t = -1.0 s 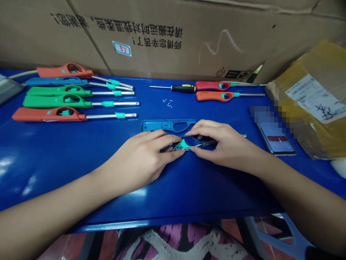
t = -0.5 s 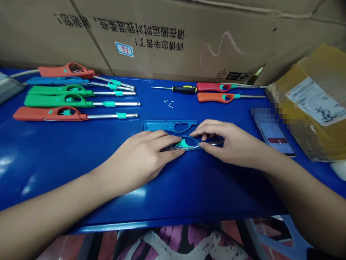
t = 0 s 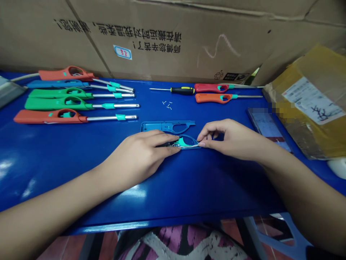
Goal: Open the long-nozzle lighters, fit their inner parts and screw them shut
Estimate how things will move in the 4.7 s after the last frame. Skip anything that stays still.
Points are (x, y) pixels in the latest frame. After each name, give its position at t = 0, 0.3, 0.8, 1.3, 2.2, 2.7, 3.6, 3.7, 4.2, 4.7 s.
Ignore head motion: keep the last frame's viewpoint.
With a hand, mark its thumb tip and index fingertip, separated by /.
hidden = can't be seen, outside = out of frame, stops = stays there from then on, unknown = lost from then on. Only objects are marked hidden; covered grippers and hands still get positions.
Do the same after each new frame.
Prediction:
blue plastic lighter cover half: (168, 126) (171, 128) (167, 128) (171, 128) (172, 144) (172, 146) (174, 147) stops
left hand: (169, 151)/(181, 149) (169, 144)/(174, 144) (158, 133)/(156, 122) (152, 130)/(158, 126) (165, 152)/(168, 142) (162, 155)/(166, 144) (167, 156)/(168, 146) stops
right hand: (200, 142)/(199, 144) (200, 131)/(197, 131) (195, 132)/(192, 126) (194, 133)/(191, 123) (197, 149)/(202, 145) (197, 148)/(198, 145) (204, 145)/(203, 146) stops

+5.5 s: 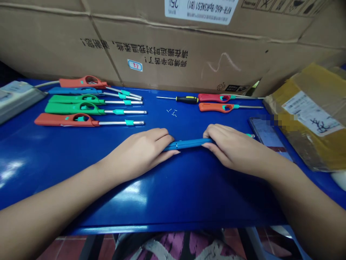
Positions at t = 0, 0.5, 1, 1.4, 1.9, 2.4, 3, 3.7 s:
blue long-nozzle lighter body with inner parts: (189, 145) (188, 152) (191, 144) (189, 145) (190, 149) (195, 140) (195, 144) (188, 153)
blue plastic lighter cover half: (182, 144) (183, 149) (182, 144) (183, 143) (184, 147) (186, 138) (185, 143) (179, 151)
left hand: (177, 153)/(173, 145) (181, 158)/(177, 155) (179, 154)/(171, 153) (183, 140)/(184, 144) (181, 156)/(187, 143) (176, 143)/(177, 143) (180, 151)/(189, 141) (187, 159)/(181, 163)
right hand: (203, 145)/(206, 145) (197, 150)/(196, 149) (202, 145)/(199, 141) (195, 153)/(190, 133) (198, 157)/(192, 143) (208, 146)/(204, 140) (208, 147)/(205, 141) (193, 158)/(195, 153)

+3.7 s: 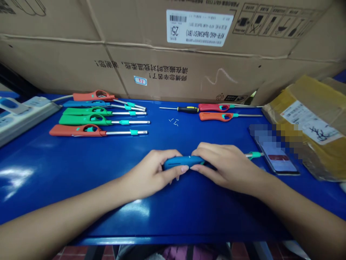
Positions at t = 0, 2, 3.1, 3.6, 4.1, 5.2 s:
black and yellow screwdriver: (182, 109) (196, 125) (213, 140) (218, 142) (223, 130) (204, 154)
small silver screw: hidden hidden (177, 148) (186, 157) (178, 139) (165, 139)
left hand: (189, 168)/(183, 172) (173, 119)/(173, 112) (180, 149)/(179, 147) (184, 159)/(186, 156) (168, 141)/(171, 136) (159, 139)/(164, 131)
right hand: (194, 167)/(196, 162) (208, 118)/(205, 124) (214, 123)/(216, 127) (217, 123)/(219, 127) (232, 122)/(228, 121) (206, 165)/(207, 151)

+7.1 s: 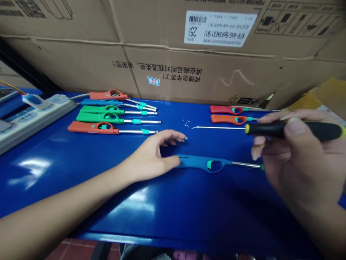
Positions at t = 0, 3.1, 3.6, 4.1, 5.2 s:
blue long-nozzle lighter body with inner parts: (207, 164) (204, 177) (206, 177) (209, 174) (208, 175)
blue plastic lighter cover half: (197, 162) (197, 181) (198, 180) (200, 178) (200, 178)
black and yellow screwdriver: (265, 129) (208, 174) (212, 173) (209, 157) (216, 172)
left hand: (180, 160)/(186, 142) (201, 189)/(202, 179) (201, 189)/(201, 178) (202, 191)/(204, 175) (202, 190)/(200, 178)
right hand: (279, 122)/(286, 119) (207, 183)/(182, 155) (201, 181)/(186, 166) (219, 163)/(200, 118) (226, 171)/(204, 137)

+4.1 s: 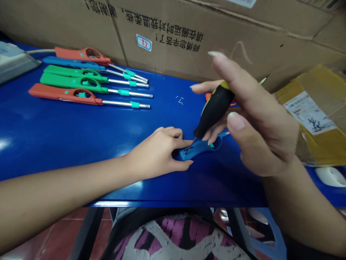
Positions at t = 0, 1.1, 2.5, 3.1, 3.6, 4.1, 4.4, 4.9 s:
blue long-nozzle lighter body with inner parts: (199, 148) (199, 149) (200, 148) (196, 150) (193, 152) (194, 153) (198, 151) (194, 152)
black and yellow screwdriver: (211, 113) (218, 126) (224, 123) (224, 128) (220, 130) (222, 132) (218, 130) (223, 129)
right hand: (219, 123)/(209, 61) (226, 129)/(215, 78) (236, 126)/(215, 74) (223, 136)/(203, 97) (214, 144)/(198, 110) (241, 133)/(205, 95) (231, 138)/(201, 103) (221, 139)/(202, 111)

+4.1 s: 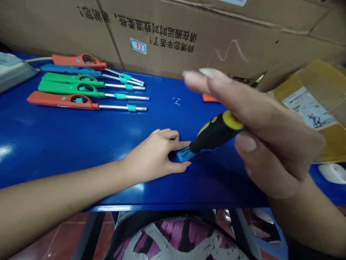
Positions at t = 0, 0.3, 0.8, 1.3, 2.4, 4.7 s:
black and yellow screwdriver: (211, 134) (207, 132) (212, 131) (205, 132) (205, 128) (202, 134)
right hand: (230, 135)/(191, 97) (221, 140)/(188, 106) (211, 141)/(190, 113) (220, 137)/(186, 104) (206, 136)/(188, 104) (203, 145)/(181, 119)

